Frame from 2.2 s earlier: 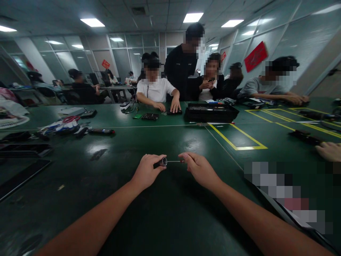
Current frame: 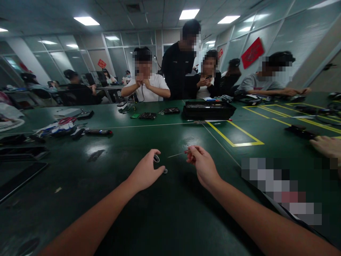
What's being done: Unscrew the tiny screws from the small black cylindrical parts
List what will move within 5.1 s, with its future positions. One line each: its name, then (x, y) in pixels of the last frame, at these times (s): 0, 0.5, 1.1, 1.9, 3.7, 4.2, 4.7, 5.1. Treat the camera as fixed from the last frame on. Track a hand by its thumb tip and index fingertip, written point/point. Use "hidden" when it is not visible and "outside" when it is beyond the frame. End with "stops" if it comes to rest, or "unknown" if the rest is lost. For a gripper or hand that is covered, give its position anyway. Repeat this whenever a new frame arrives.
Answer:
black cylindrical part with silver rim: (156, 159) (159, 171) (146, 157) (123, 149) hidden hidden hidden hidden
black cylindrical part with silver rim: hidden hidden hidden hidden hidden hidden (32, 174) (117, 153)
left hand: (163, 166)/(160, 154) (167, 174)/(164, 172) (156, 155)/(158, 156) (124, 141)/(130, 140) unknown
right hand: (189, 146)/(188, 149) (189, 146)/(187, 150) (187, 147)/(186, 152) (185, 147)/(184, 152) (183, 148)/(182, 153) stops

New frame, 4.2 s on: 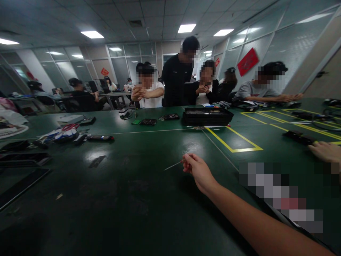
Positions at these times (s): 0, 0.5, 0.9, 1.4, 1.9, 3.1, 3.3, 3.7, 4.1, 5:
black cylindrical part with silver rim: hidden (38, 180) (119, 158) (162, 166) (163, 166) (161, 165) (160, 164) (161, 164) stops
right hand: (183, 153)/(182, 159) (183, 153)/(182, 159) (183, 154)/(182, 159) (184, 154)/(181, 157) (182, 155)/(182, 157) (179, 163)/(176, 155) (180, 159)/(175, 161) (180, 158)/(176, 162) (181, 160)/(179, 158) (184, 158)/(183, 156)

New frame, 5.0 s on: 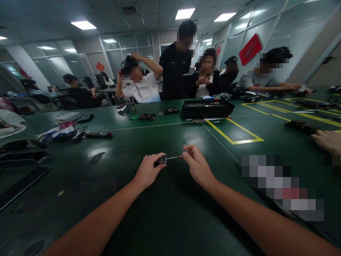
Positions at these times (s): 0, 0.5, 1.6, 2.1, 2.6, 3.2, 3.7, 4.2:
right hand: (183, 152)/(182, 150) (184, 151)/(183, 150) (185, 147)/(183, 151) (180, 149)/(185, 164) (178, 153)/(183, 163) (182, 151)/(177, 153) stops

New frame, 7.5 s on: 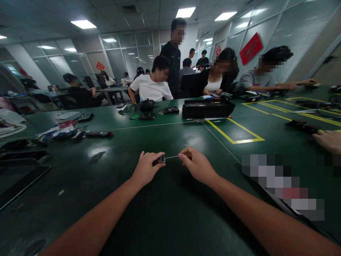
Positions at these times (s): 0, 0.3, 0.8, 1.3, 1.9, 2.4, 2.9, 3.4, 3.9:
small red-handled screwdriver: (178, 157) (179, 158) (178, 158) (179, 157) (180, 156) (180, 153) (184, 153) (185, 149) (186, 148)
left hand: (163, 164)/(165, 154) (163, 164)/(165, 155) (162, 163)/(165, 154) (164, 164)/(166, 155) (165, 165)/(166, 155) (165, 165)/(167, 155) (165, 164)/(167, 155) (165, 165)/(166, 157) (172, 164)/(172, 156)
right hand: (178, 155)/(180, 158) (180, 151)/(176, 158) (180, 153)/(176, 153) (181, 153)/(178, 151) (182, 151)/(181, 151) (183, 149)/(182, 151) (189, 145)/(188, 150) (191, 143)/(189, 146) (192, 142)/(190, 145)

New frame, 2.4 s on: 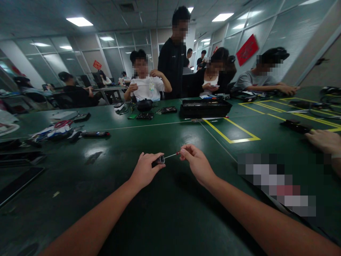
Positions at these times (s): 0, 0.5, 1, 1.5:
small red-handled screwdriver: (177, 153) (182, 153) (183, 149) (184, 148)
right hand: (180, 149)/(180, 151) (187, 144)/(186, 150) (188, 142)/(187, 145) (190, 142)/(188, 145)

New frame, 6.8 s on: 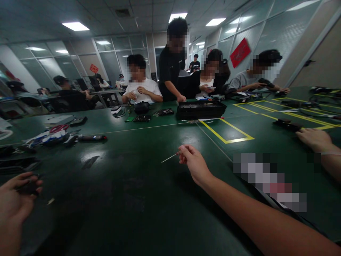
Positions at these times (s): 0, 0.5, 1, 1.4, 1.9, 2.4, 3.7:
black cylindrical part with silver rim: (29, 187) (130, 152) (154, 159) (155, 160) (156, 161) stops
left hand: (39, 175)/(35, 174) (135, 156)/(135, 148) (156, 163)/(159, 155) (157, 163)/(159, 154) (157, 165)/(159, 156) stops
right hand: (180, 145)/(178, 150) (177, 148)/(174, 152) (177, 148)/(174, 150) (175, 151)/(174, 158) (170, 158)/(173, 162) (177, 154)/(172, 151) (183, 145)/(183, 150)

